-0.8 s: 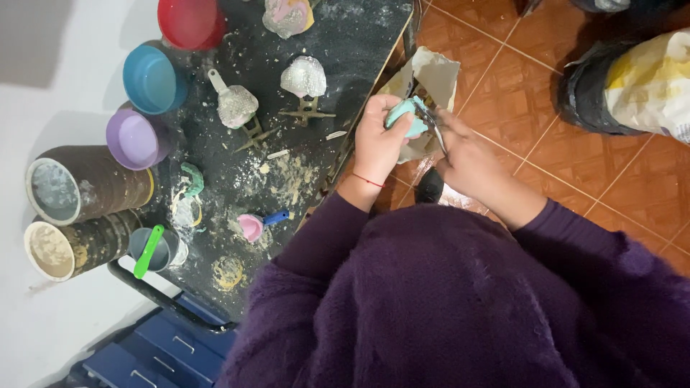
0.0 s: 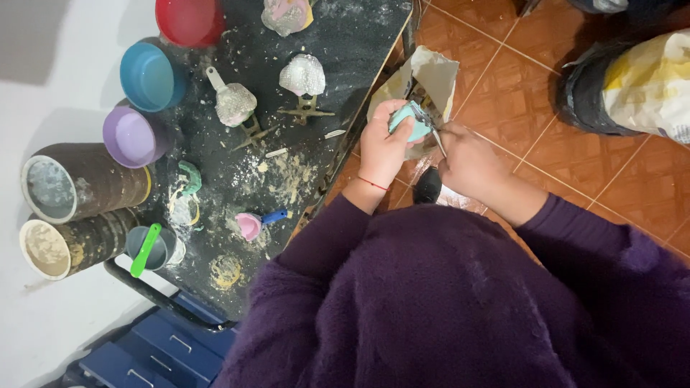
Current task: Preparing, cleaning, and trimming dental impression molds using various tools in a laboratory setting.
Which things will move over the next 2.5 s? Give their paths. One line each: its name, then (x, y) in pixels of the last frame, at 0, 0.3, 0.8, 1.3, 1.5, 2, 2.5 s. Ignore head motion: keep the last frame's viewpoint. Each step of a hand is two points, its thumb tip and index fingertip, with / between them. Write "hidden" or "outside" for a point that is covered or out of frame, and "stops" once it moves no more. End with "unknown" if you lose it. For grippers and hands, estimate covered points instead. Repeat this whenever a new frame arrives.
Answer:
mint green dental cast: (410, 121) (409, 121) (408, 120) (407, 119) (399, 112) stops
left hand: (410, 117)/(407, 102) (410, 118)/(407, 105) (409, 117)/(405, 104) (410, 115)/(408, 100) (399, 106)/(393, 94) (398, 106)/(389, 98) (397, 110)/(391, 101)
right hand: (444, 162)/(442, 148) (442, 162)/(444, 151) (441, 164)/(442, 154) (460, 169)/(437, 152) (462, 172)/(441, 150) (452, 170)/(440, 148) (461, 163)/(446, 147)

